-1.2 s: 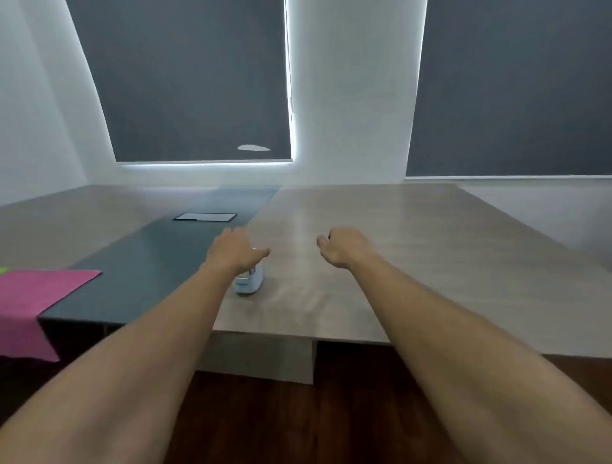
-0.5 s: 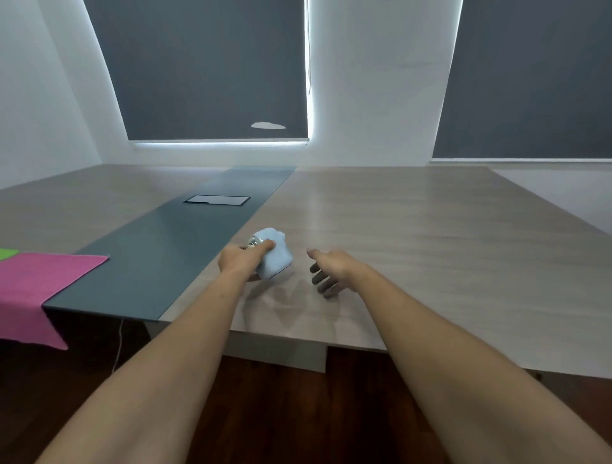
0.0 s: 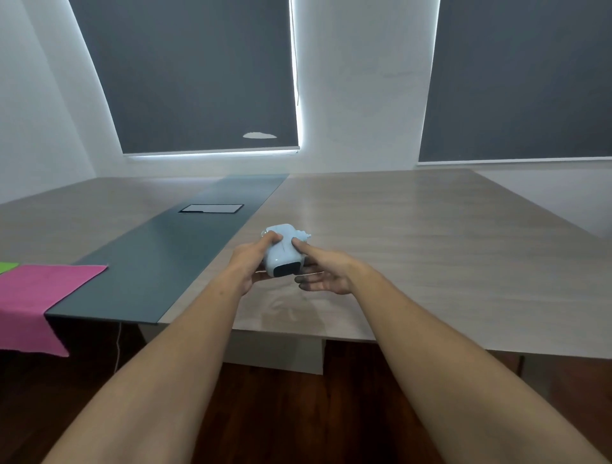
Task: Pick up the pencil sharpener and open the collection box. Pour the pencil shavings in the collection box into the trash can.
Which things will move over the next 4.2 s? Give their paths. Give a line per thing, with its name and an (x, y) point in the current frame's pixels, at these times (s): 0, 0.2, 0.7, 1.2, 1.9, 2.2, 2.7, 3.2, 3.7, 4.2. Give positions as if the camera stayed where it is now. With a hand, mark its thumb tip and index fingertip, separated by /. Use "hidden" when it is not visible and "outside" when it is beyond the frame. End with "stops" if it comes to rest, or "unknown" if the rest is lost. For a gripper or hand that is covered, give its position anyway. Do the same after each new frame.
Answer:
light blue pencil sharpener: (284, 251) (288, 249) (282, 254) (281, 273) (279, 271) (279, 271) hidden hidden hidden hidden
translucent blue shavings collection box: hidden hidden (332, 260) (336, 267) (439, 256) outside outside outside outside outside
left hand: (281, 238)/(280, 245) (285, 239)/(283, 242) (284, 249)/(271, 243) (290, 275)/(265, 259) (382, 233)/(355, 220) (539, 276)/(497, 261) outside outside outside outside
right hand: (291, 240)/(293, 266) (295, 243)/(296, 262) (338, 250)/(337, 260) (340, 268)/(345, 265) (451, 256)/(452, 254) outside outside outside outside outside

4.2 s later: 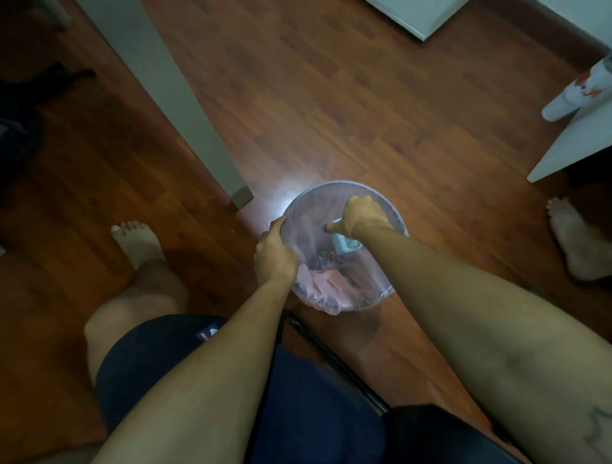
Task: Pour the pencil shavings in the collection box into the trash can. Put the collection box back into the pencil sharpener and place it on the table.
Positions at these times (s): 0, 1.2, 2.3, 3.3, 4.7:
translucent blue shavings collection box: (345, 239) outside hidden hidden hidden

